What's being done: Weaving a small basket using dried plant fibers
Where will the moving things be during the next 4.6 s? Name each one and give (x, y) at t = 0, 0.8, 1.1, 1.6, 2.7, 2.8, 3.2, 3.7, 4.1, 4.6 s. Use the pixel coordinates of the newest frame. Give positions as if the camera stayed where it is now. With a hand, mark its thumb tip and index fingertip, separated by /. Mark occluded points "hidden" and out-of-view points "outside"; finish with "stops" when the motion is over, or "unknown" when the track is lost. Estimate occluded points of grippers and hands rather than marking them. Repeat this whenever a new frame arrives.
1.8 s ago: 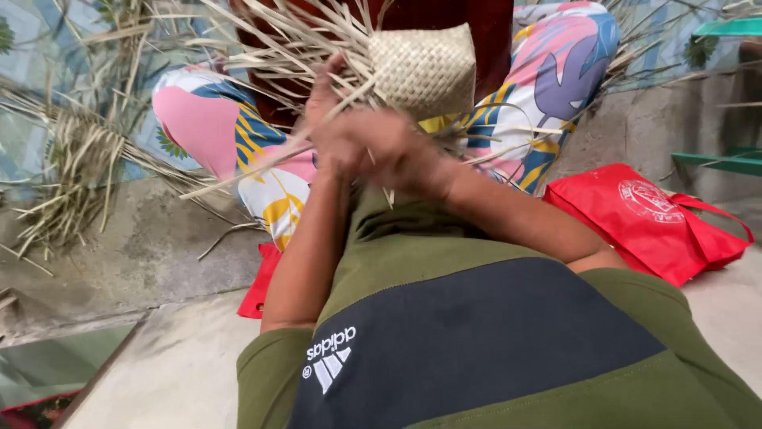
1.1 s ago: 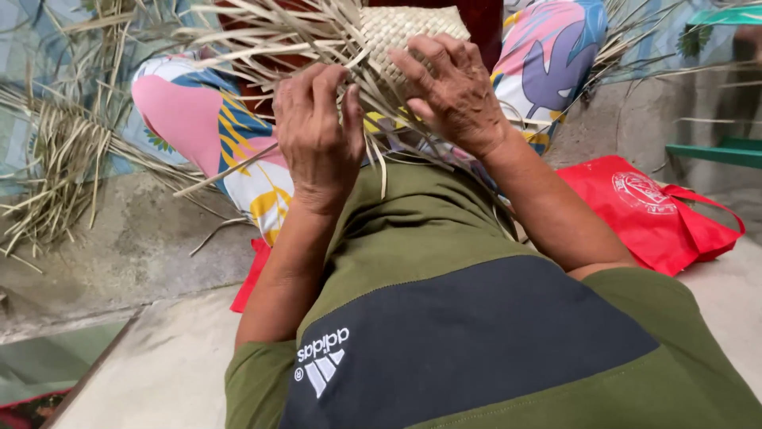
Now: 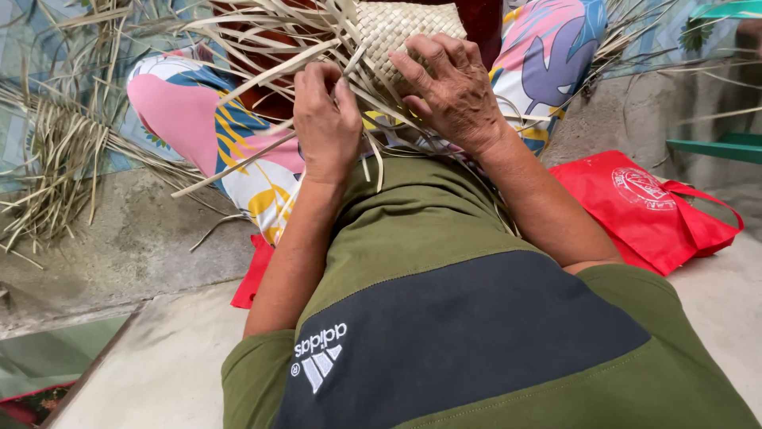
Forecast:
partly woven straw basket with loose strands: (382, 48) (382, 55) (384, 59) (390, 70) (410, 73) (406, 73) (410, 58) (412, 77) (417, 62) (410, 75)
left hand: (338, 86)/(337, 79) (351, 88)/(353, 100) (357, 83)/(364, 105) (352, 88)/(366, 87) (368, 82)/(369, 83) (366, 79)/(362, 73) (370, 82)/(367, 72) (379, 81)/(385, 78) (382, 71)/(381, 98) (387, 77)/(391, 65)
right hand: (408, 100)/(394, 56) (380, 76)/(353, 71) (348, 78)/(347, 70) (357, 66)/(355, 58) (340, 26)/(339, 10) (355, 49)/(363, 45) (382, 89)/(370, 89) (361, 47)/(365, 46) (396, 92)/(395, 95) (375, 35)/(386, 36)

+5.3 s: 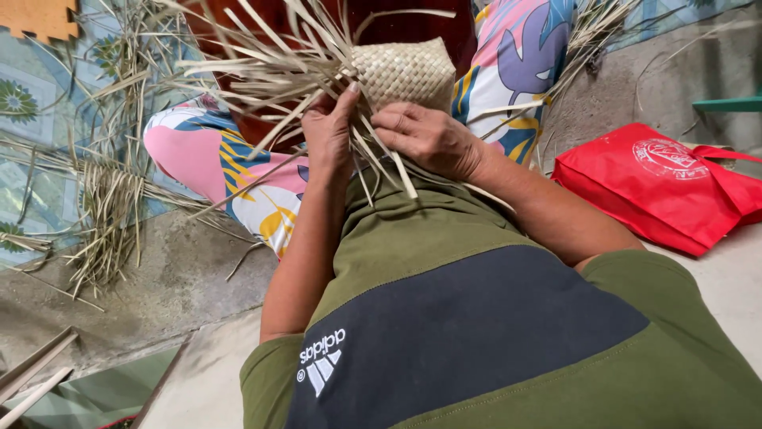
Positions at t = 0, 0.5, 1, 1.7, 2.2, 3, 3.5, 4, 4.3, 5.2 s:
partly woven straw basket with loose strands: (383, 79) (377, 75) (383, 89) (366, 88) (364, 91) (374, 106) stops
left hand: (359, 77)/(354, 76) (355, 91)/(345, 83) (345, 98)/(349, 103) (330, 102)/(317, 96) (343, 115)/(345, 120) (345, 109)/(348, 104) (348, 108)/(355, 113) (343, 109)/(340, 100) (353, 110)/(359, 123) (348, 111)/(353, 122)
right hand: (384, 143)/(369, 133) (354, 85)/(344, 75) (296, 196)/(301, 197) (384, 115)/(370, 71) (350, 113)/(338, 104) (340, 99)/(345, 91) (343, 119)/(345, 116) (337, 99)/(336, 93) (356, 118)/(348, 120) (331, 95)/(335, 93)

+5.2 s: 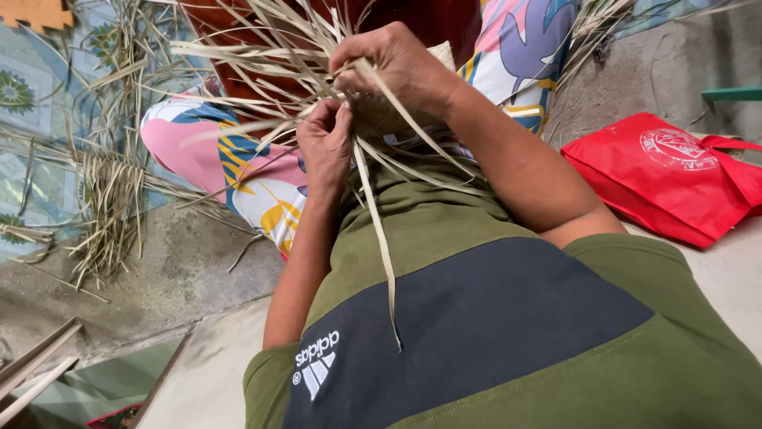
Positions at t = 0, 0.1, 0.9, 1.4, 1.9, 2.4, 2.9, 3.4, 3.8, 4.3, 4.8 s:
partly woven straw basket with loose strands: (381, 95) (379, 95) (380, 83) (386, 78) (378, 74) (384, 68) (372, 82) (378, 87) (376, 89) (366, 30) (380, 44)
left hand: (348, 101)/(354, 112) (349, 102)/(349, 102) (351, 93)/(346, 93) (367, 98)/(361, 98) (358, 93)/(345, 77) (333, 93)/(334, 78) (331, 91)/(316, 99) (343, 114)/(345, 116) (345, 113)/(350, 110) (333, 87)/(336, 83) (347, 103)/(354, 105)
right hand: (331, 85)/(335, 82) (354, 87)/(348, 86) (337, 59)/(353, 62) (390, 135)/(390, 138) (348, 90)/(345, 73) (333, 107)/(314, 102) (385, 114)/(372, 66) (337, 106)/(344, 99) (340, 96)/(338, 94) (323, 83)/(334, 81) (349, 104)/(339, 102)

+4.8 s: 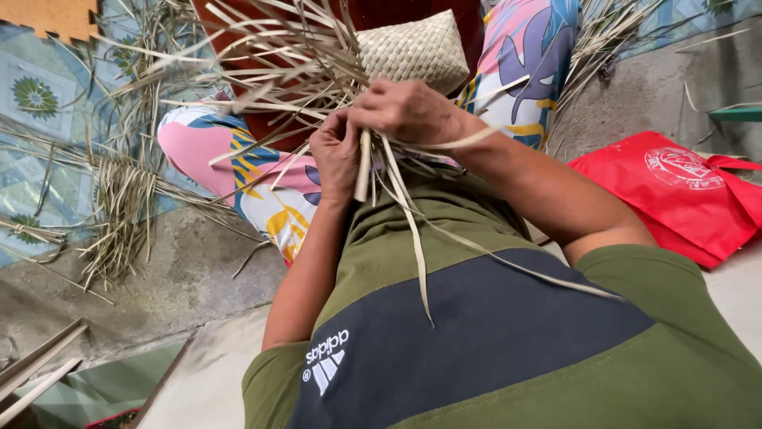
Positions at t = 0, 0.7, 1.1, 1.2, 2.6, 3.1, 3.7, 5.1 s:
partly woven straw basket with loose strands: (388, 57) (386, 77) (390, 76) (388, 77) (387, 73) (394, 64) (391, 69) (389, 58)
left hand: (355, 113)/(362, 115) (355, 100)/(351, 91) (363, 99)/(353, 90) (360, 102)/(359, 96) (359, 90)/(358, 95) (370, 97)/(372, 104) (377, 95)/(370, 94) (376, 91)/(372, 85)
right hand: (357, 113)/(348, 111) (346, 99)/(362, 95) (353, 95)/(361, 86) (357, 88)/(362, 81) (358, 79)/(354, 73) (364, 94)/(367, 91) (355, 44)/(362, 39) (396, 107)/(385, 106)

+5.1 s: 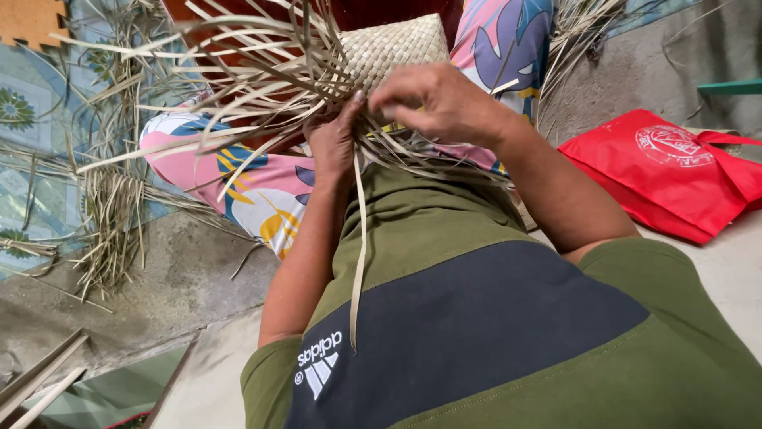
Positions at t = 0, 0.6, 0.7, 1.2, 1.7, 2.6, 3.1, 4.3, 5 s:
partly woven straw basket with loose strands: (374, 60) (374, 57) (380, 61) (362, 58) (358, 67) (363, 74) (369, 59) (369, 64) (372, 58)
left hand: (362, 93)/(358, 87) (349, 88)/(336, 78) (334, 97)/(325, 81) (316, 139)/(308, 128) (329, 102)/(333, 115) (339, 118)/(346, 117) (343, 105)/(345, 101) (345, 102)/(353, 118) (353, 100)/(348, 95)
right hand: (384, 110)/(372, 111) (342, 88)/(344, 89) (327, 125)/(337, 138) (395, 77)/(375, 43) (389, 115)/(368, 75) (320, 107)/(326, 102) (341, 117)/(341, 114) (355, 128)/(352, 122) (357, 109)/(361, 106)

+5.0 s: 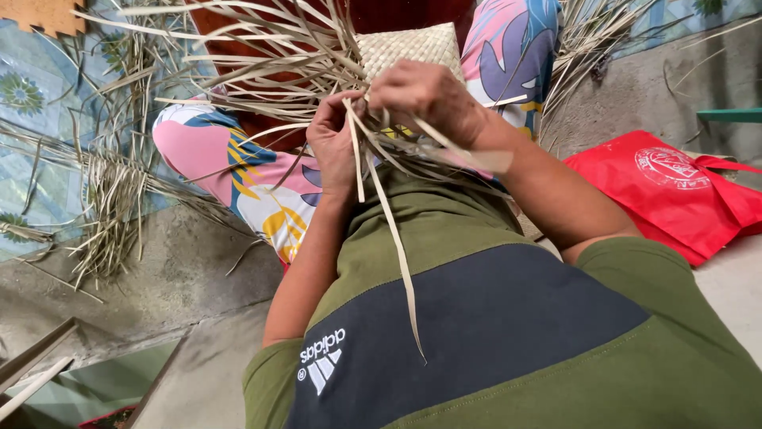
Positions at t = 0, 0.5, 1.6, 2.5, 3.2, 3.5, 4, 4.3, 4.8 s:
left hand: (364, 102)/(360, 96) (367, 111)/(367, 111) (360, 91)/(367, 95) (370, 90)/(354, 77) (370, 87)/(365, 79) (372, 95)/(370, 89) (364, 94)/(346, 88) (363, 108)/(348, 88) (361, 111)/(357, 112)
right hand: (368, 109)/(372, 107) (347, 75)/(321, 77) (357, 72)/(346, 66) (378, 81)/(364, 75) (349, 61)/(343, 62) (329, 48)/(330, 49) (357, 98)/(359, 91) (332, 158)/(322, 159) (390, 172)/(393, 167)

